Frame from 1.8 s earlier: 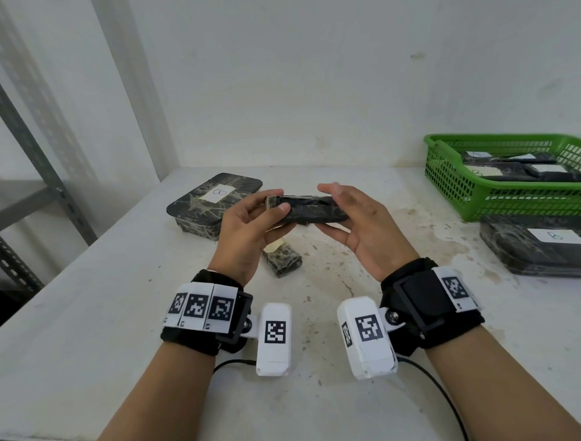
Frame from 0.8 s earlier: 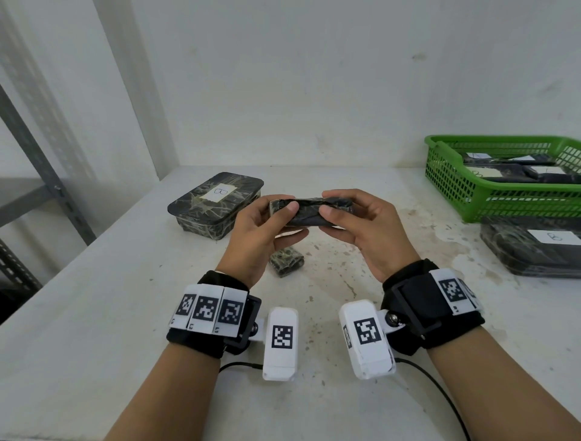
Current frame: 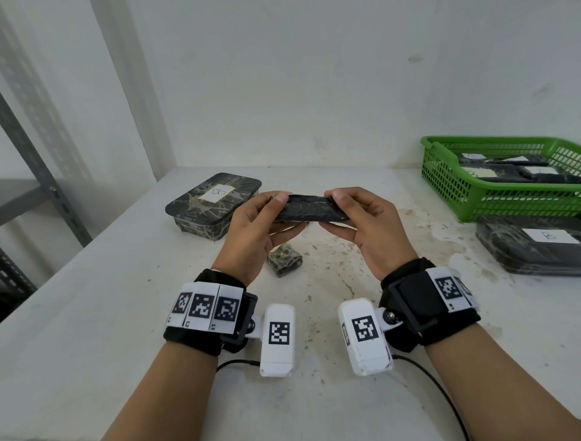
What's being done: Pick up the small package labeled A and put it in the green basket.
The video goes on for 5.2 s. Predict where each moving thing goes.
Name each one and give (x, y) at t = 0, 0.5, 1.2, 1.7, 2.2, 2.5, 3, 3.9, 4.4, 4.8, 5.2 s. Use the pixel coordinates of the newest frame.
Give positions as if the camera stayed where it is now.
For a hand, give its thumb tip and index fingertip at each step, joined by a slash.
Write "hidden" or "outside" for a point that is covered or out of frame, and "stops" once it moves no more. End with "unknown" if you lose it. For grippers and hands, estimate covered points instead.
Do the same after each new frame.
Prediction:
left hand: (281, 194)/(295, 199) (292, 204)/(295, 197) (288, 206)/(295, 198) (283, 200)/(295, 198) (291, 211)/(290, 204) (299, 216)/(296, 206) (299, 214)/(299, 206) (285, 193)/(298, 203) (284, 191)/(299, 200) (289, 201)/(299, 200) (286, 201)/(292, 194)
right hand: (336, 196)/(328, 200) (328, 208)/(328, 202) (326, 203)/(333, 176) (338, 198)/(332, 190) (336, 193)/(328, 204) (329, 203)/(333, 207) (325, 212)/(332, 207) (333, 202)/(331, 194) (336, 195)/(325, 195) (326, 203)/(319, 201) (343, 187)/(322, 191)

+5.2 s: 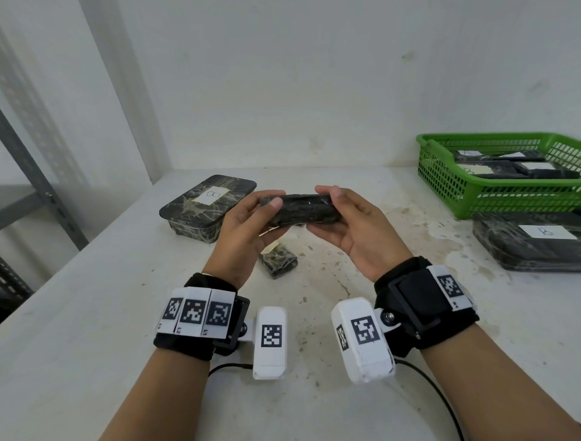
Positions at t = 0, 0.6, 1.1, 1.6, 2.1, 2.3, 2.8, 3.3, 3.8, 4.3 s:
small dark wrapped package labeled A: (301, 209) (303, 207) (307, 209) (308, 214) (311, 212) (318, 207) (311, 203) (303, 199) (308, 211) (308, 220)
left hand: (278, 202)/(284, 195) (275, 196)/(285, 198) (280, 206)/(287, 204) (280, 205)/(290, 209) (281, 203)/(291, 205) (281, 204)/(293, 200) (273, 194)/(288, 187) (274, 201)/(281, 188) (276, 198)/(288, 199) (287, 205)/(293, 210)
right hand: (335, 187)/(315, 192) (336, 186)/(320, 192) (326, 195)/(321, 198) (325, 191)/(318, 203) (319, 194)/(318, 201) (319, 196)/(322, 197) (328, 189)/(329, 186) (336, 188)/(325, 183) (332, 192)/(331, 196) (324, 200)/(327, 209)

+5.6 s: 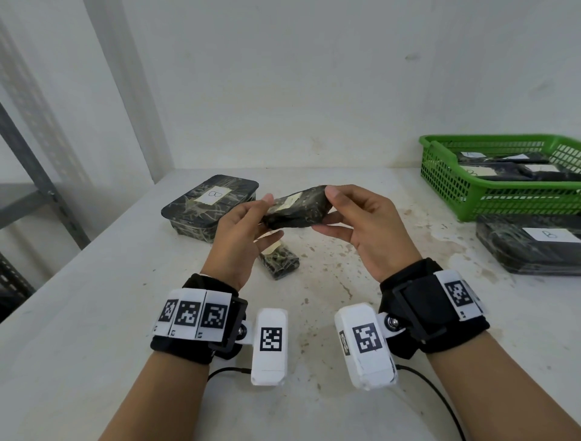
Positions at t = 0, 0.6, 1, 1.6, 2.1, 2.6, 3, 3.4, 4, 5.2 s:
small dark wrapped package labeled A: (298, 208) (300, 215) (300, 218) (304, 214) (306, 202) (310, 208) (304, 200) (298, 218) (300, 215) (303, 197)
left hand: (271, 198)/(274, 205) (302, 216)/(311, 212) (298, 208)/(313, 214) (296, 204)/(307, 210) (285, 222)/(277, 195) (287, 217)/(283, 189) (279, 207)/(283, 191) (302, 220)/(294, 200) (287, 214)/(292, 205) (292, 220)/(289, 199)
right hand: (330, 192)/(319, 197) (321, 199)/(309, 202) (315, 202)/(309, 206) (320, 195)/(319, 200) (349, 202)/(339, 192) (332, 207)/(326, 208) (331, 204)/(336, 190) (305, 214)/(299, 202) (311, 206)/(297, 201) (320, 193)/(324, 195)

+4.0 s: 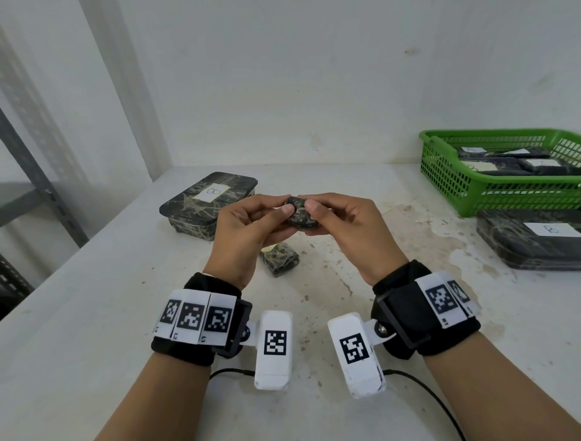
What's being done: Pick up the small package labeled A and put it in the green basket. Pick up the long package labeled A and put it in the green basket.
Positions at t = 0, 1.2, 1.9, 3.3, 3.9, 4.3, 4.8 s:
small dark wrapped package labeled A: (300, 212) (302, 193) (305, 191) (501, 162) (482, 188) (482, 189) (500, 170)
left hand: (286, 210)/(291, 202) (291, 216)/(288, 196) (292, 213)/(295, 190) (471, 159)/(446, 153) (467, 169)/(451, 148) (465, 169)/(449, 148) (444, 177)/(447, 177)
right hand: (311, 202)/(297, 197) (319, 189)/(324, 191) (317, 193)/(320, 197) (538, 144)/(534, 145) (510, 182)/(515, 175) (506, 185)/(515, 174) (512, 149)/(514, 144)

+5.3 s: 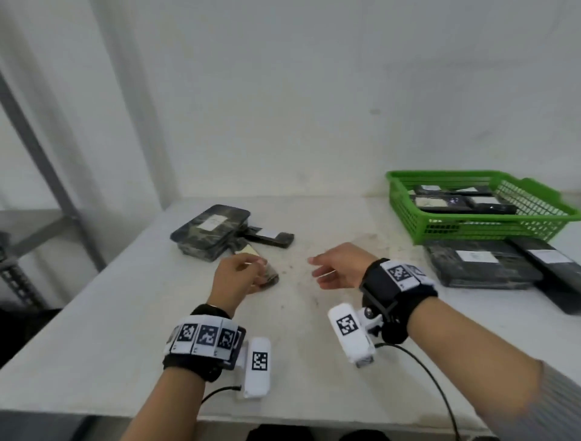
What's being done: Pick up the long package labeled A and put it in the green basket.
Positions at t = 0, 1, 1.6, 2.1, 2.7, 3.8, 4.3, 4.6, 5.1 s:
long dark wrapped package labeled A: (253, 260) (283, 247) (287, 248) (287, 244) (284, 237) (276, 155) (280, 139) (284, 138) (277, 138)
left hand: (260, 265)/(265, 266) (250, 231)/(251, 237) (256, 236)/(265, 232) (263, 233)/(269, 233) (266, 228)/(261, 227) (248, 151)/(248, 140) (256, 136)/(251, 119) (261, 144)/(255, 123) (270, 141)/(249, 121)
right hand: (305, 264)/(315, 267) (301, 258)/(302, 252) (311, 238)/(300, 240) (315, 233)/(306, 235) (314, 224)/(309, 229) (303, 140)/(303, 143) (310, 137)/(313, 124) (316, 140)/(315, 111) (300, 146)/(307, 113)

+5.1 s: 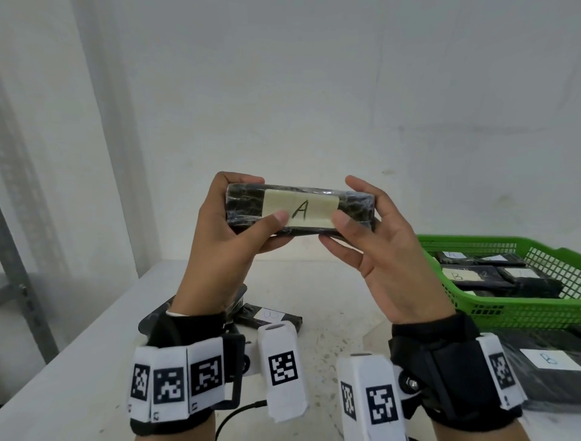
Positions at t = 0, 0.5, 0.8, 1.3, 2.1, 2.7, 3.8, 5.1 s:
long dark wrapped package labeled A: (300, 209) (300, 209) (308, 211) (306, 206) (321, 212) (334, 218) (332, 212) (320, 215)
left hand: (291, 213)/(263, 187) (281, 214)/(257, 183) (278, 196)/(270, 194) (266, 200)/(266, 194) (283, 203)/(280, 215) (311, 215)/(291, 222) (281, 203)/(292, 196) (274, 198)/(292, 209)
right hand: (338, 225)/(342, 179) (348, 221)/(351, 165) (352, 222)/(355, 163) (360, 205)/(344, 204) (368, 199)/(366, 216) (356, 213)/(380, 224) (388, 192)/(377, 210) (381, 196)/(360, 194)

